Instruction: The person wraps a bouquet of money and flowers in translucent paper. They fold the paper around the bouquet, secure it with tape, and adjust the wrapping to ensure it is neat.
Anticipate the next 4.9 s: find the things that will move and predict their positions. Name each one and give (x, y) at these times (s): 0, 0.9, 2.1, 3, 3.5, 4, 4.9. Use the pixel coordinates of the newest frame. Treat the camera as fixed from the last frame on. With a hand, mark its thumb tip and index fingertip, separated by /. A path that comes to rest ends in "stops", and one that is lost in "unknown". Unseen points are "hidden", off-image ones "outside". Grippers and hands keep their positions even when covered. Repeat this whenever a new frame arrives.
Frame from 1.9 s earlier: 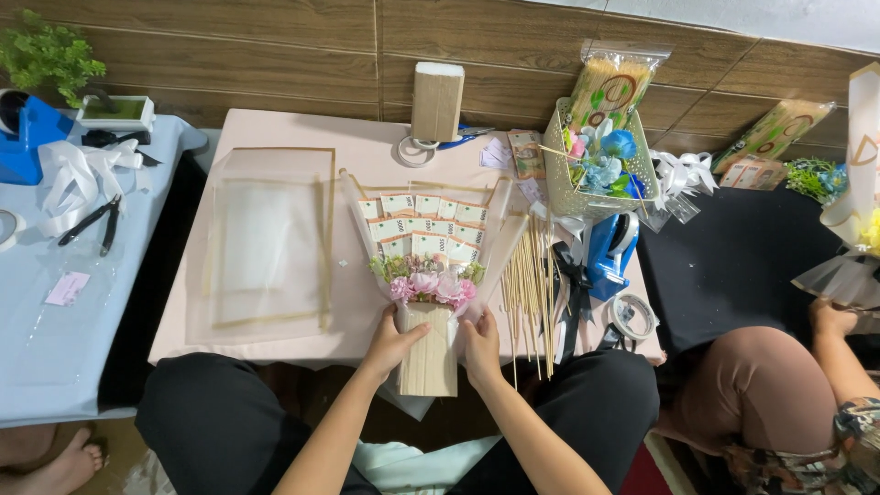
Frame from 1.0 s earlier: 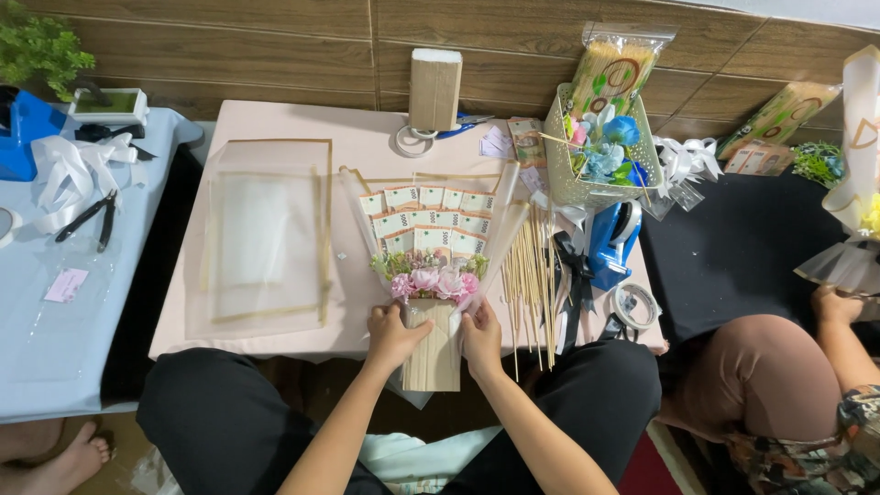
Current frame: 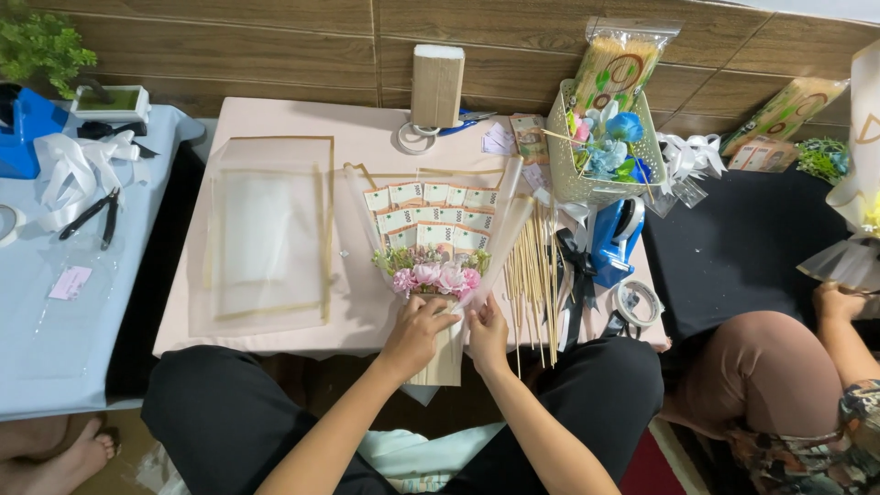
left hand: (429, 325)/(456, 325) (448, 330)/(461, 331) stops
right hand: (472, 313)/(492, 293) (476, 308)/(482, 290) (490, 267)/(476, 261) (505, 235)/(495, 240) (628, 257)/(631, 260) (620, 252)/(619, 261) (623, 268)/(626, 275)

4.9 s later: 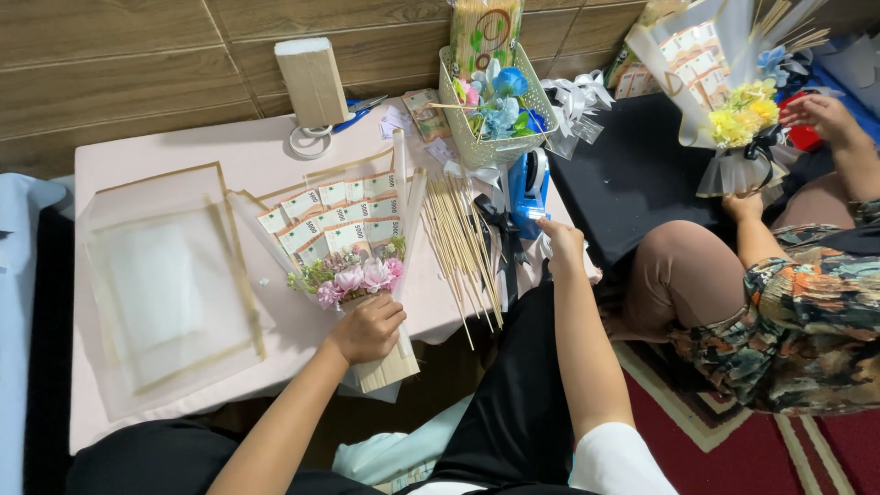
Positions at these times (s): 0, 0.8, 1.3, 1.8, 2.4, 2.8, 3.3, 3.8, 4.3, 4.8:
left hand: (394, 327)/(401, 321) (392, 328)/(399, 321) (395, 327)/(400, 321) (393, 326)/(399, 321) (392, 325)/(400, 320) (394, 326)/(400, 321) (393, 325)/(400, 322) (395, 326)/(398, 324) (391, 328)/(390, 327) (375, 362)/(393, 318)
right hand: (537, 217)/(543, 223) (537, 230)/(537, 230) (469, 260)/(466, 247) (415, 308)/(410, 282) (404, 309)/(404, 305) (404, 303)/(406, 303) (397, 303)/(400, 302) (399, 300)/(403, 291) (391, 304)/(399, 303) (393, 307)/(397, 300)

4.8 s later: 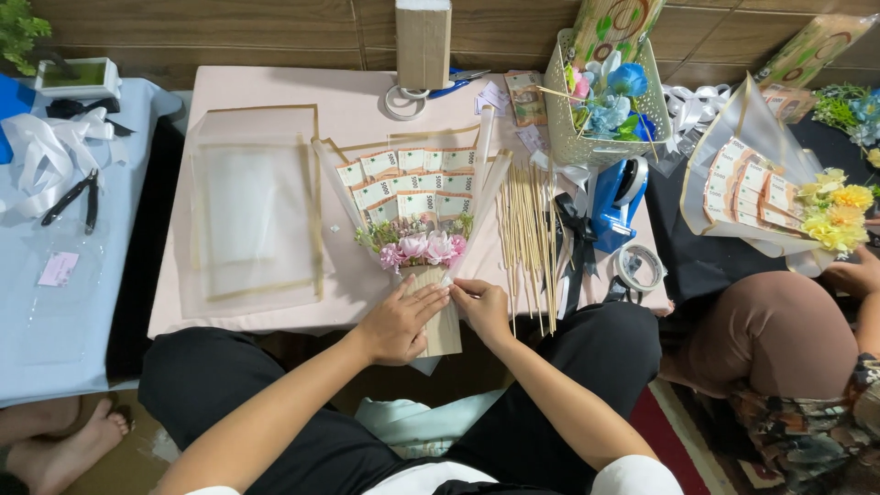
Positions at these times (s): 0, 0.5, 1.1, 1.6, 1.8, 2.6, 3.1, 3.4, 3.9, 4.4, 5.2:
left hand: (421, 336)/(449, 298) (430, 338)/(448, 301) (443, 319)/(452, 296) (440, 319)/(448, 297) (438, 319)/(447, 297) (436, 319)/(449, 296) stops
right hand: (450, 287)/(455, 281) (453, 281)/(459, 273) (446, 284)/(457, 274) (449, 284)/(457, 275) (464, 274)/(470, 271) (626, 216)/(624, 224) (621, 231)/(622, 234) (617, 238)/(614, 252) (556, 251)/(554, 247) (455, 293)/(459, 281) (449, 289)/(453, 280)

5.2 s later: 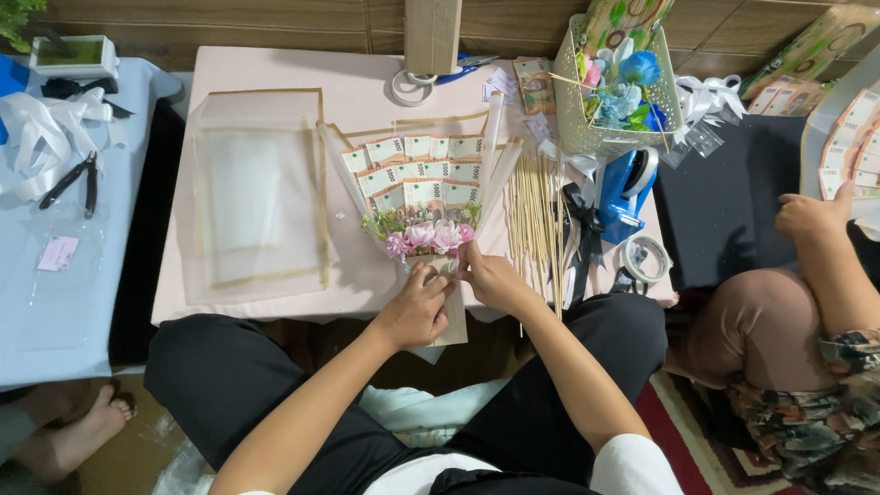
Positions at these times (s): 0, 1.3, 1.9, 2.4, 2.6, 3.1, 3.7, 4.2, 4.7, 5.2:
right hand: (460, 275)/(464, 266) (455, 274)/(470, 280) (527, 240)/(531, 246) (645, 211)/(646, 216) (639, 205)/(640, 216) (634, 217)/(636, 224) (622, 241)/(624, 244) (530, 262)/(525, 256) (471, 273)/(472, 255) (462, 273)/(468, 256)

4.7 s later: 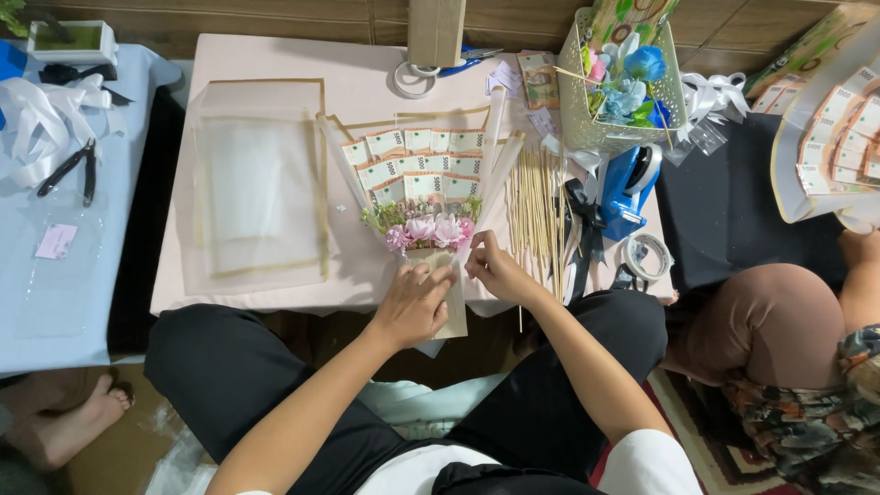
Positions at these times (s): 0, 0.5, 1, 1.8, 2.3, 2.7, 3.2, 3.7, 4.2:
money bouquet with pink flowers in translucent wrap: (426, 208) (426, 209) (425, 209) (428, 209) (425, 207) (425, 210) (436, 207) (461, 209) (464, 197)
left hand: (445, 304)/(448, 283) (443, 305)/(447, 286) (445, 306)/(449, 284) (442, 309)/(454, 281) (439, 310)/(449, 281) (430, 289)/(397, 265) (444, 303)/(409, 271) (466, 300)/(413, 244) (460, 301)/(430, 278)
right hand: (470, 267)/(471, 250) (461, 267)/(467, 250) (459, 268)/(467, 249) (457, 269)/(474, 256) (457, 264)/(464, 274) (462, 255)/(467, 258) (444, 268)/(455, 257) (447, 269)/(459, 233) (451, 256)/(469, 222)

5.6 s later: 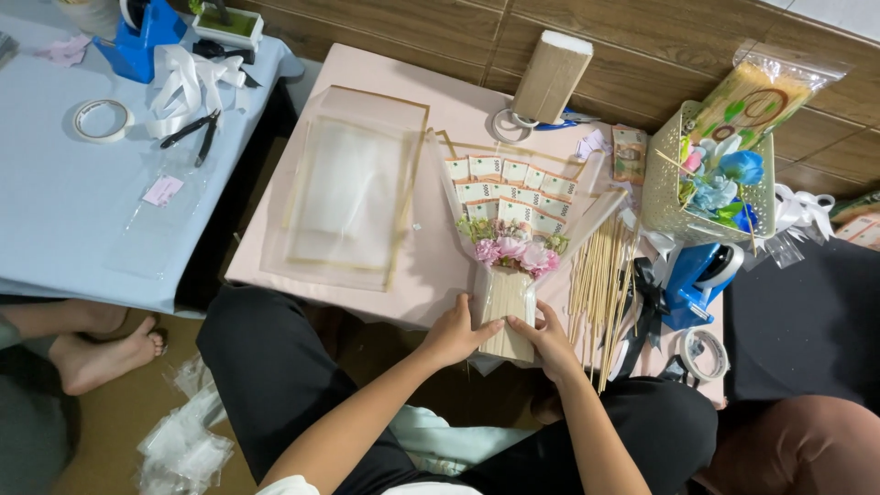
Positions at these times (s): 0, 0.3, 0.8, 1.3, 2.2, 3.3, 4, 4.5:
money bouquet with pink flowers in translucent wrap: (514, 234) (529, 236) (547, 243) (543, 233) (545, 232) (551, 252) (555, 266) (551, 261)
left hand: (502, 322)/(468, 299) (517, 323)/(484, 302) (527, 326)/(498, 303) (331, 237)/(303, 215) (525, 323)/(485, 303) (529, 335)/(499, 297) (524, 350)/(510, 298) (523, 347)/(510, 299)
right hand: (506, 315)/(534, 301) (513, 321)/(542, 304) (527, 332)/(563, 317) (534, 329)/(565, 322) (530, 315)/(557, 313) (580, 280)/(598, 271) (628, 279)/(607, 272) (619, 282)/(601, 265)

